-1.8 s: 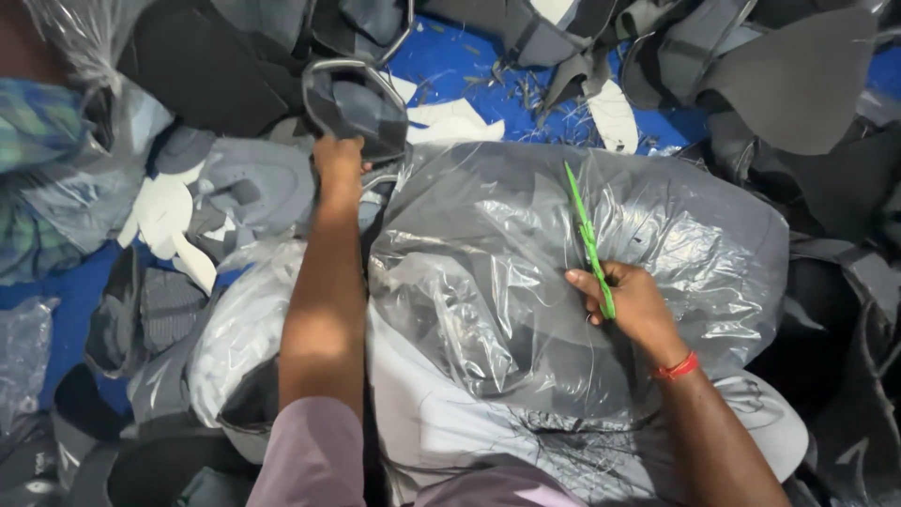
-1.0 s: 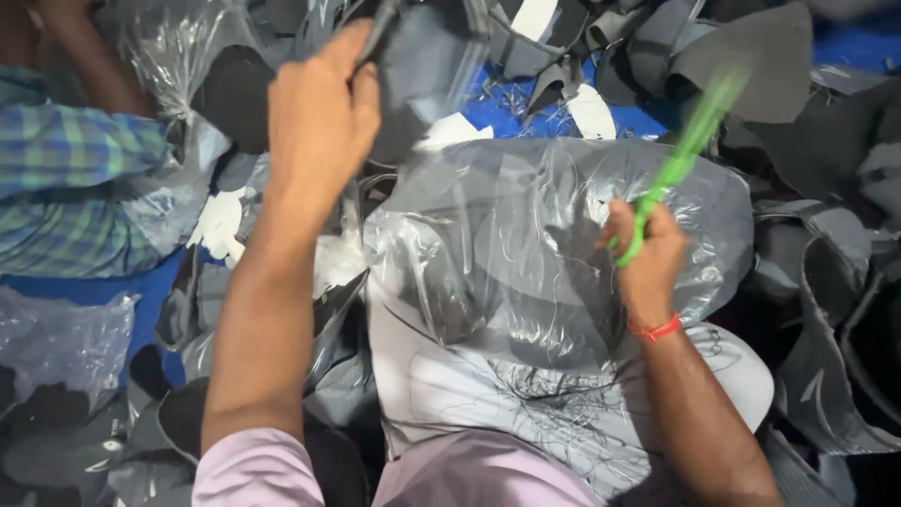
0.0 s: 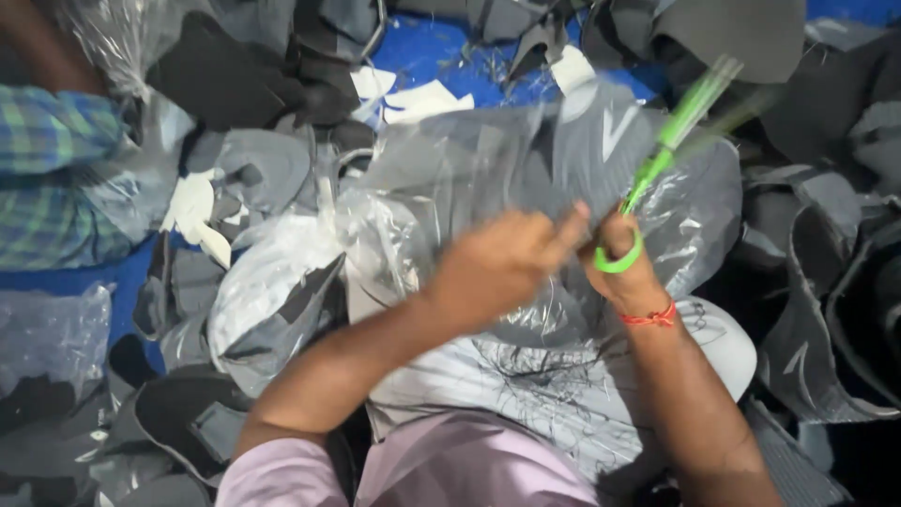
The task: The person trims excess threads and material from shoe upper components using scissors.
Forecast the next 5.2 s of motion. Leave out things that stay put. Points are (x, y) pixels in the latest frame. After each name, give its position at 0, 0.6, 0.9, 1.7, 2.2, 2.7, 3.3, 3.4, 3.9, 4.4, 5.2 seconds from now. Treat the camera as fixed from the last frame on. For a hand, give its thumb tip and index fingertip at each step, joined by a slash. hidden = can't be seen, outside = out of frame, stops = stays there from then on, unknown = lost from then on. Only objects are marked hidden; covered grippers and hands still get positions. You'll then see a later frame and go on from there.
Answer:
green scissors: (664, 152) (692, 157) (641, 155) (501, 222) (501, 220) (625, 176) (661, 144) (646, 142) (727, 154) (725, 150) (692, 163)
gray knit shoe upper: (591, 162) (528, 186) (474, 170) (365, 163) (376, 167) (511, 173) (456, 179) (460, 183) (562, 172) (533, 201) (487, 197)
left hand: (533, 239)/(569, 194) (447, 226)/(441, 197) (453, 225)/(448, 207) (363, 181)/(352, 153) (369, 183)/(359, 156) (479, 266)/(486, 235) (432, 215)/(427, 184) (424, 215)/(419, 181) (479, 229)/(451, 189) (531, 238)/(510, 219) (498, 234)/(469, 229)
right hand: (618, 221)/(606, 236) (588, 231)/(582, 164) (553, 217)/(580, 209) (495, 259)/(544, 242) (499, 256)/(547, 246) (537, 230)/(561, 216) (573, 195)/(591, 199) (581, 206)/(583, 199) (608, 207)/(639, 186) (609, 211)/(625, 197) (572, 221)/(599, 204)

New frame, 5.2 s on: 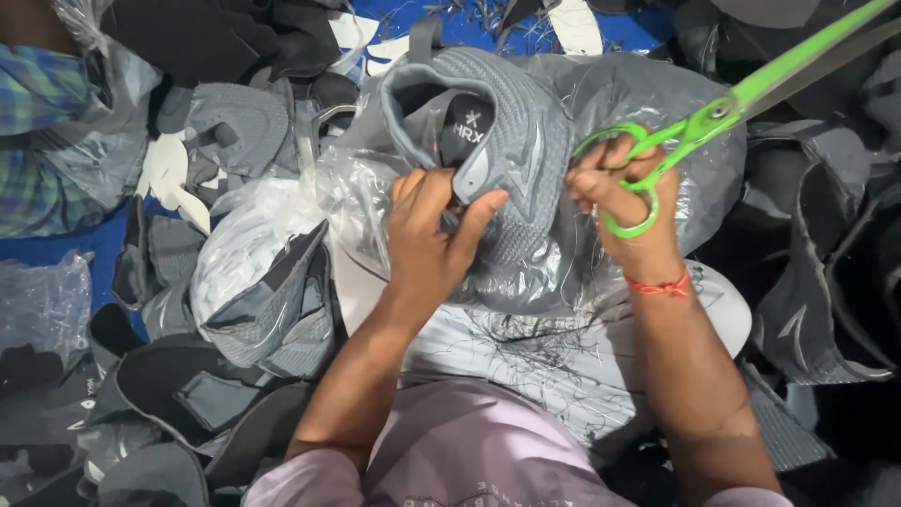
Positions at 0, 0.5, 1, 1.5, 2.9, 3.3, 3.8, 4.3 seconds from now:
green scissors: (721, 113) (598, 144) (512, 184) (510, 184) (515, 189) (565, 134) (675, 91) (531, 158)
gray knit shoe upper: (486, 155) (389, 115) (337, 108) (361, 110) (376, 113) (420, 148) (525, 122) (407, 86)
left hand: (497, 196)/(465, 190) (392, 143)/(373, 104) (364, 148)/(334, 128) (375, 150)/(350, 133) (379, 148)/(364, 121) (334, 142)/(370, 124) (444, 180)/(467, 161) (415, 162)/(410, 136)
right hand: (581, 181)/(611, 162) (545, 206)/(561, 193) (496, 254)/(539, 213) (493, 247)/(531, 219) (497, 245)/(525, 230) (516, 214)/(534, 182) (563, 170)/(572, 137) (517, 204)/(566, 188)

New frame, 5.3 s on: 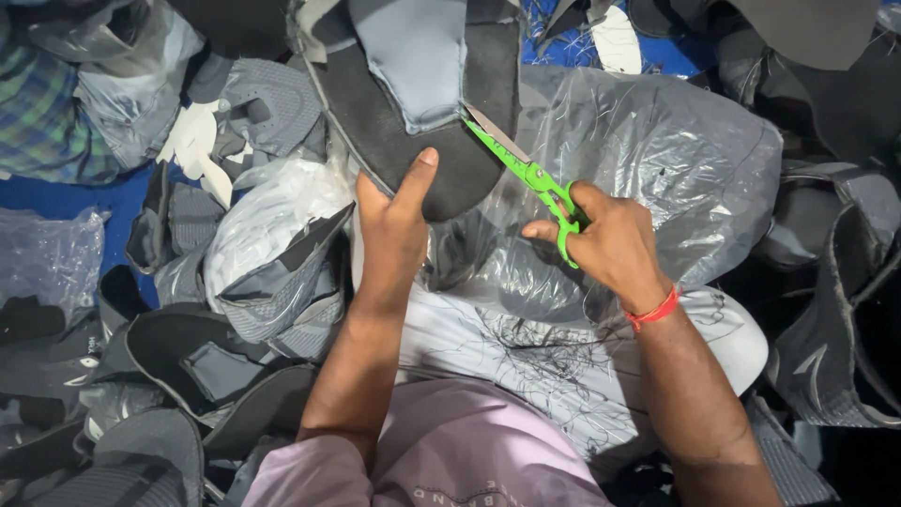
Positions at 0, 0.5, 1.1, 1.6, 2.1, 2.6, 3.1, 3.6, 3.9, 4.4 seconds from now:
green scissors: (534, 173) (529, 175) (535, 172) (536, 170) (533, 177) (529, 180) (589, 150) (721, 122) (750, 119) (673, 122)
gray knit shoe upper: (415, 85) (399, 82) (420, 89) (423, 87) (437, 94) (461, 99) (440, 95) (542, 148) (458, 124) (520, 166)
left hand: (426, 155)/(421, 134) (418, 154)/(413, 133) (432, 158)/(423, 137) (434, 155)/(427, 135) (438, 159)/(435, 140) (449, 167)/(445, 141) (428, 158)/(426, 132) (486, 213)/(488, 199) (428, 192)/(426, 173) (465, 219)/(463, 203)
right hand: (525, 231)/(576, 217) (524, 238)/(574, 221) (522, 228)/(576, 212) (533, 216)/(585, 212) (525, 232)/(578, 211) (527, 228)/(575, 216) (559, 198)/(613, 211) (615, 168)/(649, 161) (642, 151)/(674, 154) (577, 189)/(604, 163)

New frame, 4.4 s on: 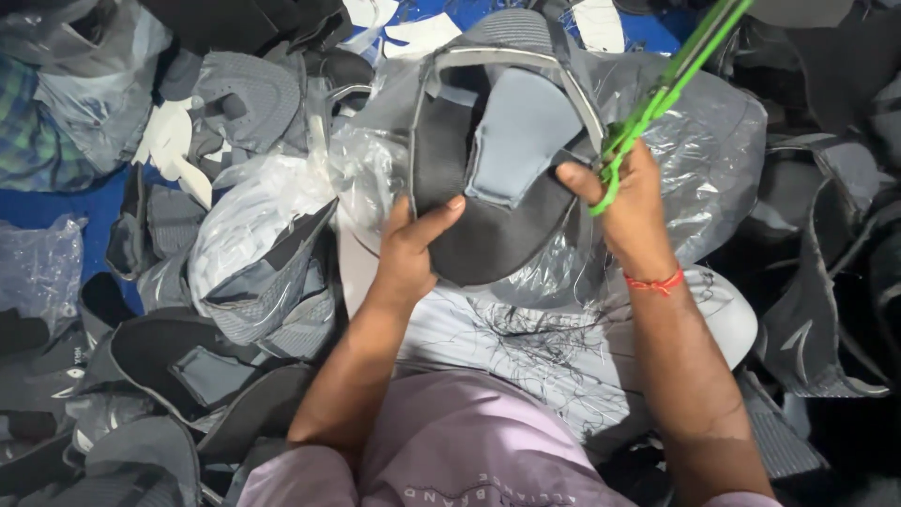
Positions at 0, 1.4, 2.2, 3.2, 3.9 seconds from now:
green scissors: (657, 101) (524, 187) (595, 119) (605, 121) (591, 114)
gray knit shoe upper: (504, 152) (389, 105) (660, 92) hidden hidden
left hand: (450, 209)/(448, 192) (356, 172)/(378, 154) (581, 249)/(592, 168) (561, 51)/(550, 13) outside
right hand: (562, 174)/(589, 146) (566, 245)/(514, 264) (569, 161)/(575, 170) (578, 147)/(577, 174) (562, 142)/(563, 174)

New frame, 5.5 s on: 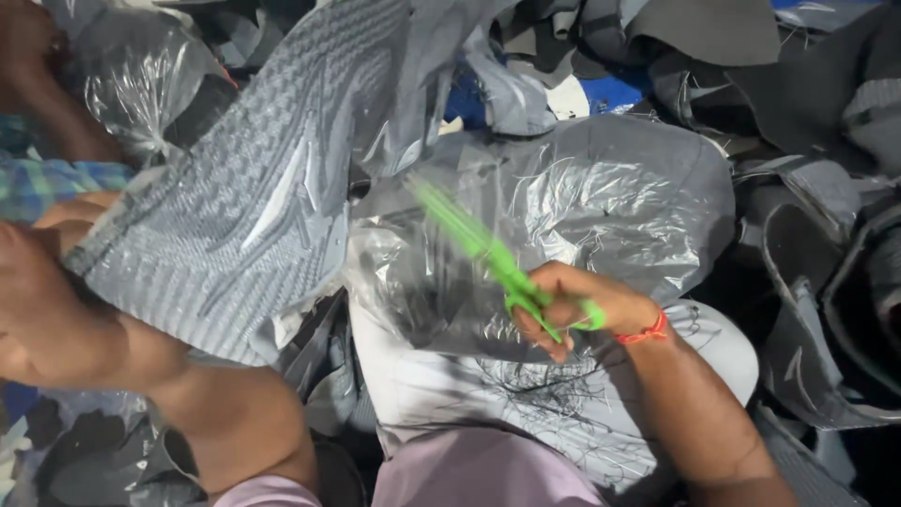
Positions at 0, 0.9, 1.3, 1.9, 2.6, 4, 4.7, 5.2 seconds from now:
green scissors: (500, 261) (524, 216) (555, 180) (557, 161) (752, 179) (726, 137) (510, 207) (488, 229)
gray knit shoe upper: (268, 183) (382, 245) (428, 168) (455, 164) (199, 178) (571, 179) (358, 182) (344, 192)
gray shoe upper with white tab: (496, 77) (544, 108) (562, 124) (573, 133) (617, 84) stops
left hand: (13, 184)/(25, 196) (191, 304)/(255, 326) (258, 247)/(290, 265) (340, 236)/(363, 220) (148, 285)/(172, 230) (467, 240)/(491, 202) (349, 206)/(350, 190) (351, 208)/(348, 199)
right hand: (541, 333)/(534, 336) (615, 262)/(492, 301) (602, 263)/(513, 244) (540, 227)/(540, 234) (625, 192)/(634, 181) (639, 191)/(624, 150) (503, 261)/(554, 239) (485, 271)/(535, 251)

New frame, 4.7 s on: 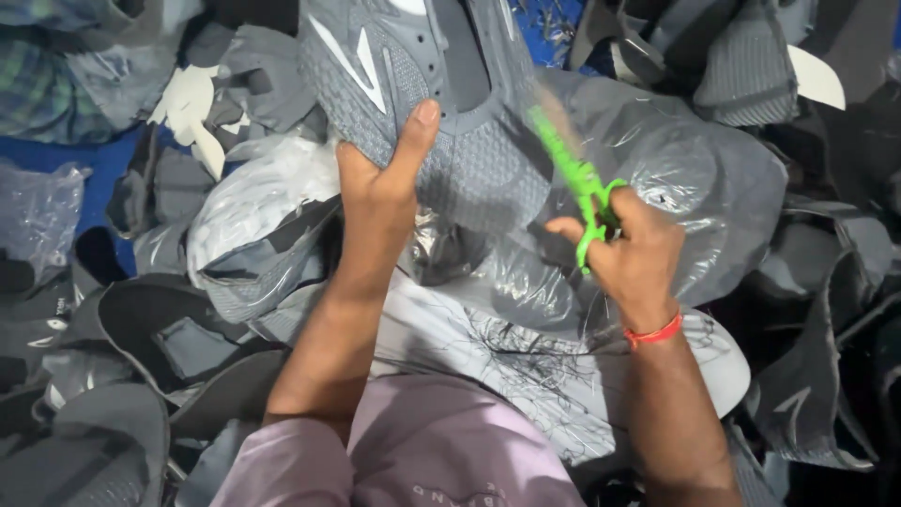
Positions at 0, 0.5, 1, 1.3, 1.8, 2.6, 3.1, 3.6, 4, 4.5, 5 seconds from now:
green scissors: (574, 172) (545, 189) (542, 193) (533, 192) (606, 166) (713, 137) (788, 143) (580, 175) (547, 185) stops
gray knit shoe upper: (429, 92) (412, 97) (426, 104) (418, 101) (470, 102) (548, 173) (574, 172) (498, 104) (503, 75) (513, 81) (514, 84)
left hand: (428, 113)/(426, 96) (431, 117)/(423, 106) (436, 119)/(431, 111) (426, 115)/(433, 118) (431, 134)/(429, 102) (501, 182)/(503, 149) (504, 185)/(518, 151) (460, 125)/(461, 87) (476, 131)/(450, 72) (491, 143)/(476, 90) (494, 147)/(478, 95)
right hand: (549, 227)/(608, 220) (528, 232)/(588, 226) (529, 234)/(587, 227) (523, 234)/(576, 228) (562, 227)/(581, 221) (615, 199)/(629, 186) (650, 194)/(673, 164) (550, 235)/(601, 213) (526, 254)/(575, 234) (529, 252)/(575, 234) (529, 245)/(580, 238)

